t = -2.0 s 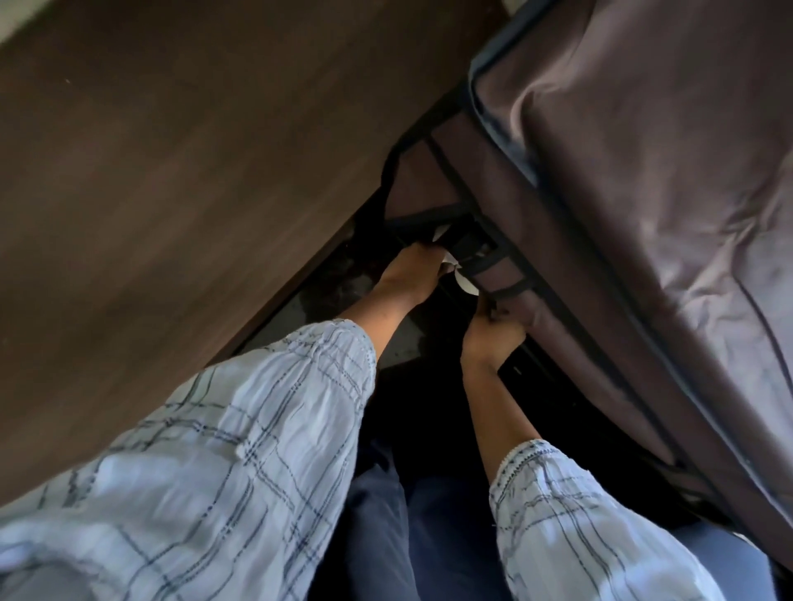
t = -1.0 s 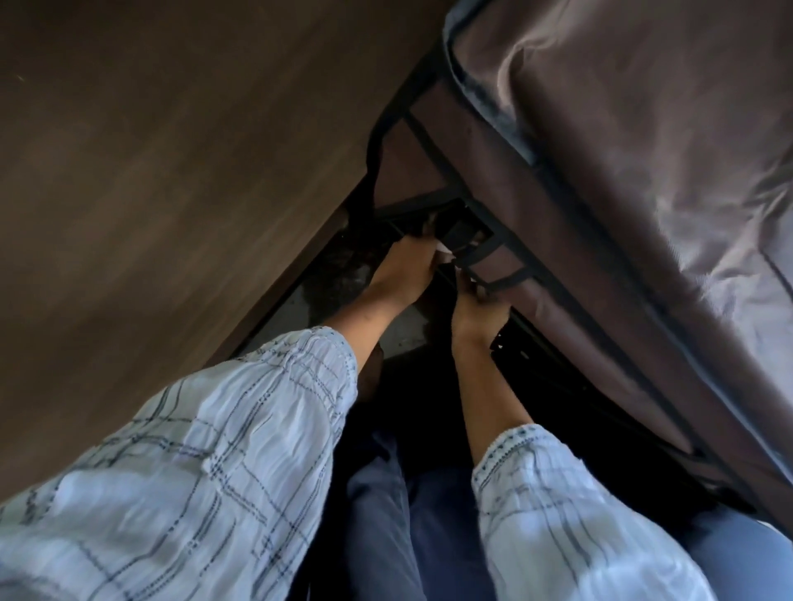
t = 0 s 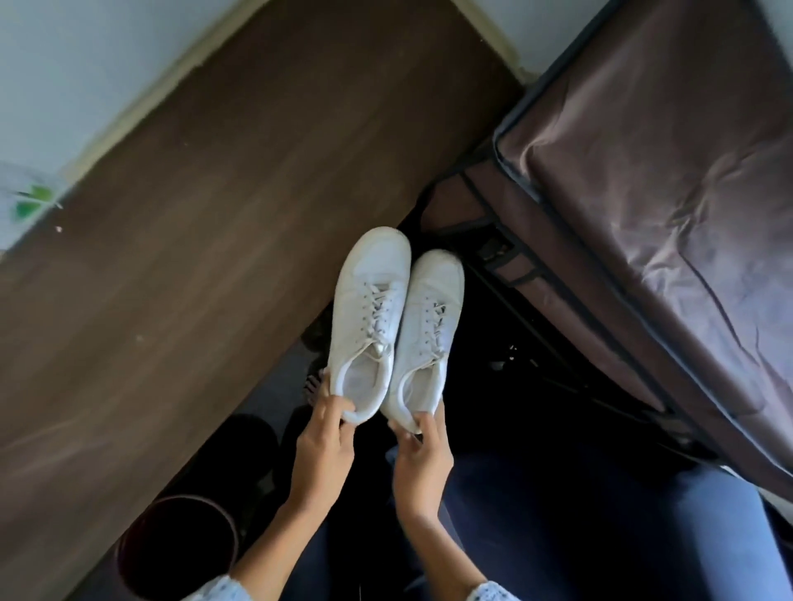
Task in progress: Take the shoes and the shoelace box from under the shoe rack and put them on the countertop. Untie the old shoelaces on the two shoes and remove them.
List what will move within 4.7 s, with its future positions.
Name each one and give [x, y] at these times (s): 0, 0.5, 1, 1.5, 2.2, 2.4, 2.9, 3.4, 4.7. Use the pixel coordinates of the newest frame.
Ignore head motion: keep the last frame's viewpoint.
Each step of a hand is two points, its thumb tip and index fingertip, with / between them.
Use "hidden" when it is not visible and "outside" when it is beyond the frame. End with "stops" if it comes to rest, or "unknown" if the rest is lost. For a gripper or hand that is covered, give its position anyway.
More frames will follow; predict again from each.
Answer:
white sneaker: [369, 320] [204, 240] [174, 235] [169, 244] stops
white sneaker: [425, 335] [272, 226] [231, 207] [265, 251] stops
clear plastic shoelace box: hidden hidden hidden [550, 310] [547, 304] [499, 306] [366, 213] [356, 171] [358, 176]
old white shoelace: [432, 330] [284, 219] [242, 202] [231, 216] stops
left hand: [352, 424]/[352, 412] [248, 334]/[229, 327] [238, 313]/[207, 302] [366, 361]/[364, 334] [397, 343]/[396, 326] [405, 345]/[409, 330] [352, 239]/[343, 216] [351, 204]/[332, 174] [268, 380]/[238, 365]
right hand: [401, 425]/[400, 412] [303, 316]/[292, 303] [282, 297]/[276, 253] [479, 353]/[509, 337] [532, 327]/[543, 324] [488, 338]/[491, 332] [386, 258]/[378, 242] [374, 210]/[365, 185] [317, 364]/[314, 328]

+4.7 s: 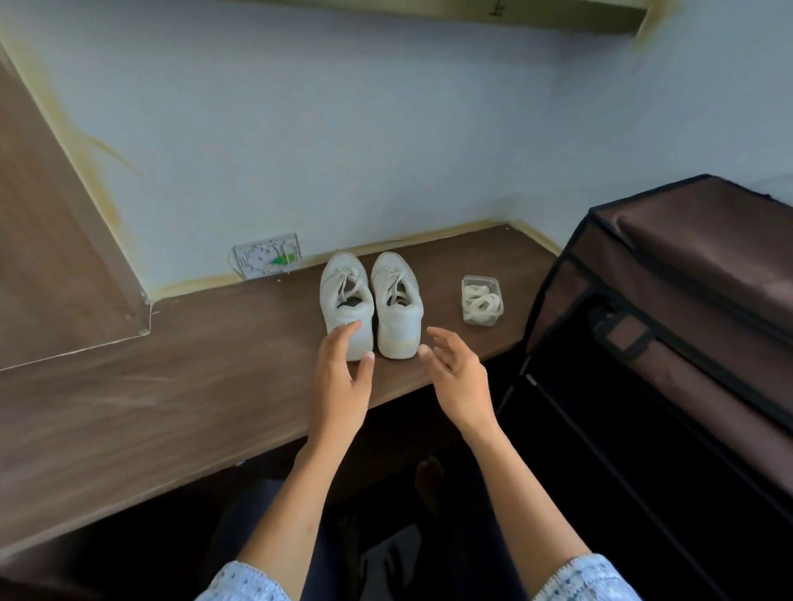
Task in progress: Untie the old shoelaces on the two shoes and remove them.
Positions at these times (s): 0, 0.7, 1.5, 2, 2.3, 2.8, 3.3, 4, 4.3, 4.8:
white sneaker: [346, 301] [346, 301] [337, 269] [400, 297] stops
white sneaker: [396, 304] [370, 312] [368, 325] [367, 331] [365, 323] [361, 314] stops
old white shoelace: [395, 285] [395, 285] [362, 298] [365, 314] [364, 311] [345, 294] [362, 306] [364, 291] [361, 295] [363, 308]
left hand: [369, 353]/[359, 320] [348, 318]/[307, 295] [335, 311]/[334, 290] [366, 303]/[359, 283] [361, 295]/[359, 282] [301, 288]/[304, 283] [333, 291]/[319, 265] [346, 310]/[349, 309] [309, 279]/[310, 276] [333, 293]/[315, 270]
right hand: [421, 343]/[427, 324] [352, 337]/[345, 325] [358, 291]/[375, 281] [396, 317]/[432, 301] [398, 313]/[428, 293] [397, 304]/[402, 279] [363, 298]/[360, 291] [395, 277]/[410, 263] [421, 265]/[426, 261] [403, 302]/[418, 274]

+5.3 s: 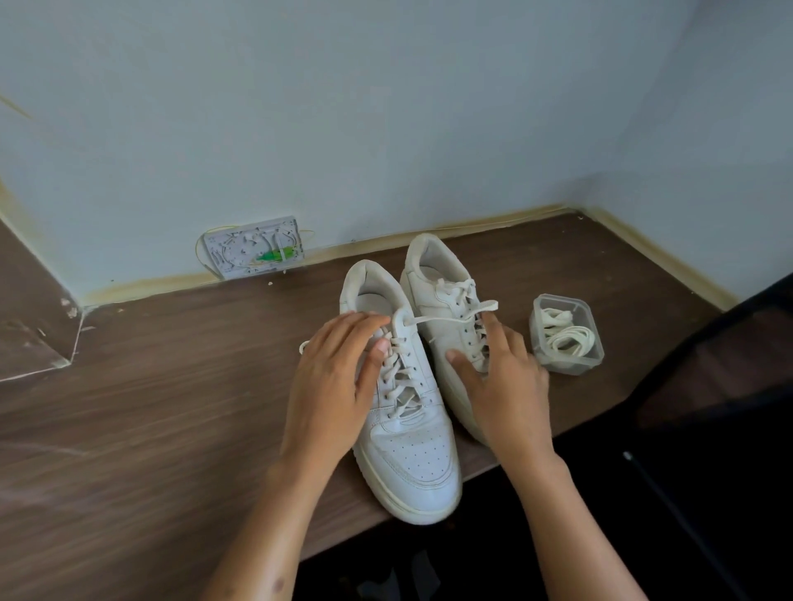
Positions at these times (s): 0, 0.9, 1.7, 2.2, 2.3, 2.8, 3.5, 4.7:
white sneaker: [451, 325] [469, 330] stops
white sneaker: [399, 394] [389, 381] [383, 379] [379, 376] [377, 377] [382, 374] [382, 372] [374, 371]
old white shoelace: [396, 357] [396, 355] [388, 361] [382, 342] [376, 346] [385, 350] [386, 352] [368, 338]
left hand: [381, 341]/[384, 320] [382, 329]/[389, 327] [385, 336]/[364, 354] [354, 318]/[365, 323] [333, 318]/[346, 331] [364, 332]/[369, 327] [365, 330]/[370, 326] [297, 317]/[311, 309]
right hand: [452, 348]/[487, 309] [360, 412]/[421, 354] [361, 402]/[422, 334] [362, 397]/[428, 333] stops

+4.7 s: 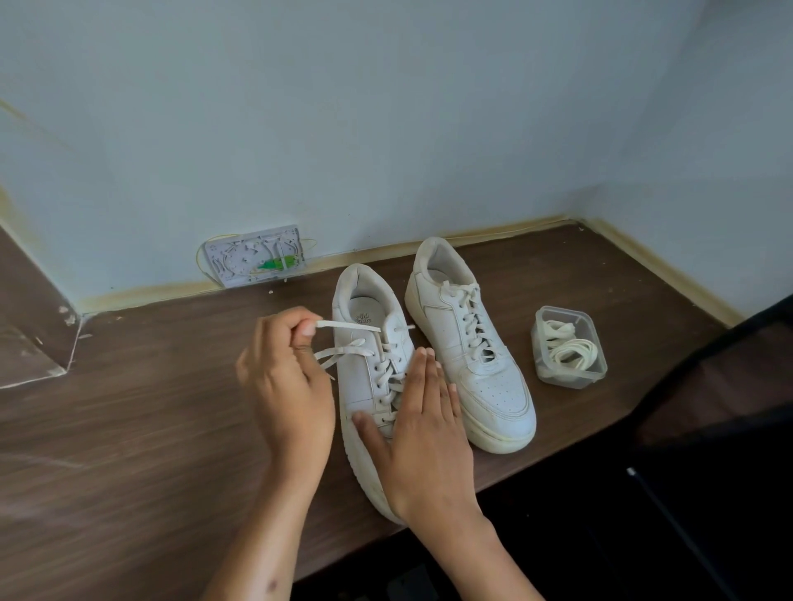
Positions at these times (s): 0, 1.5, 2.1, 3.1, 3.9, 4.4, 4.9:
old white shoelace: [369, 349] [341, 355] [364, 364] [363, 354] [370, 349] [378, 351] [397, 325]
left hand: [298, 329]/[312, 320] [300, 372]/[283, 339] [391, 395]/[348, 341] [377, 394]/[333, 346] [375, 392]/[327, 349] stops
right hand: [361, 408]/[428, 343] [376, 383]/[426, 338] [399, 349]/[388, 325] [372, 328]/[376, 327] [366, 316]/[368, 316] [369, 322]/[362, 319] [483, 261]/[471, 266]

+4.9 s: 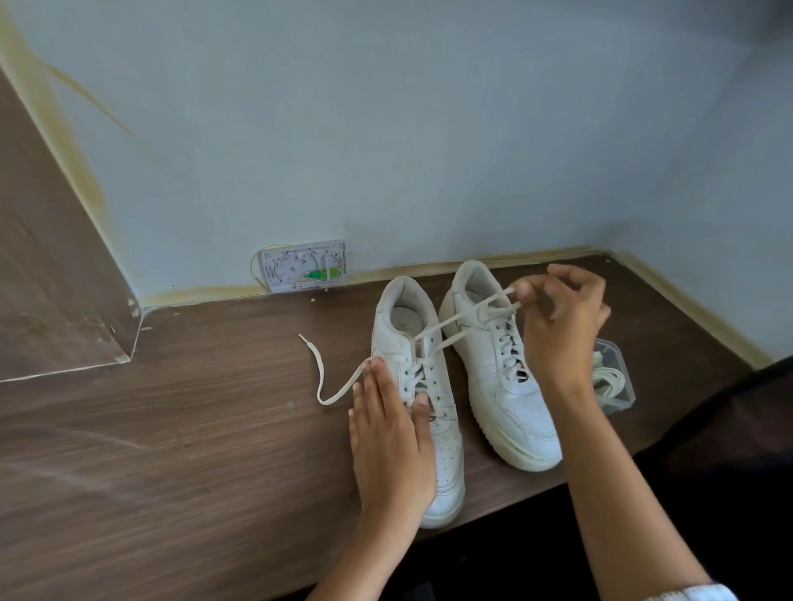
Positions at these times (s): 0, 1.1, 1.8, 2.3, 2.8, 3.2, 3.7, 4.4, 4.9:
old white shoelace: [440, 341] [428, 351] [416, 373] [415, 374] [427, 360] [420, 366] [426, 359] [426, 362] [436, 354]
right hand: [526, 287]/[514, 291] [494, 317]/[489, 317] [423, 358]/[414, 350] [417, 372]/[405, 335] [434, 342]/[433, 341] [425, 359]/[421, 352] [442, 334]/[448, 315] [429, 339]/[433, 320] [522, 329]/[518, 326]

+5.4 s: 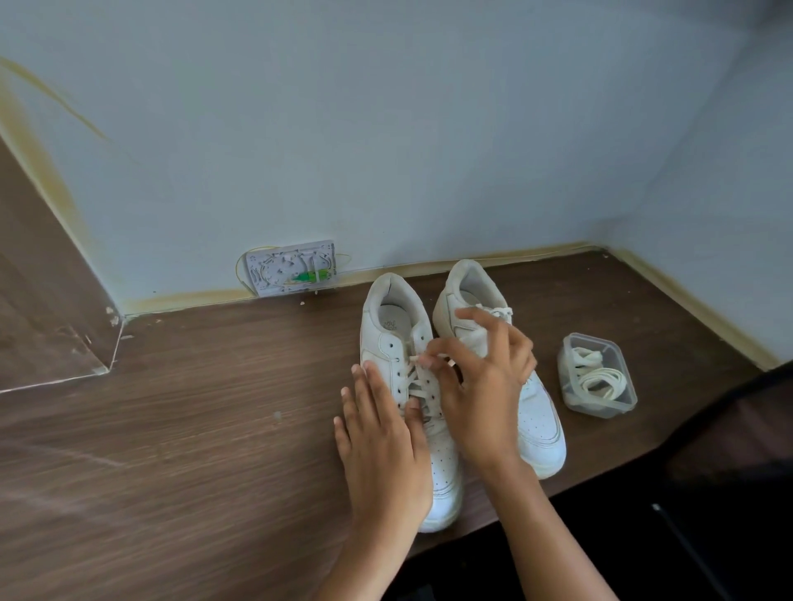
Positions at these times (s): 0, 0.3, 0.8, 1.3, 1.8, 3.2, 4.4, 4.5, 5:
old white shoelace: [421, 377] [431, 366] [421, 383] [421, 383] [416, 387] [412, 380] [403, 385] [406, 388] [411, 393]
left hand: [408, 408]/[362, 359] [410, 397]/[364, 358] [397, 366]/[403, 345] [413, 357]/[421, 353] [405, 365]/[403, 362] [382, 346]/[363, 307] [337, 336]/[339, 332] [358, 342]/[355, 327] [419, 368]/[419, 368]
right hand: [430, 355]/[425, 354] [514, 323]/[525, 317] [391, 422]/[440, 359] [371, 447]/[452, 363] [372, 453]/[447, 362] [375, 456]/[453, 359] [370, 443]/[454, 357] stops

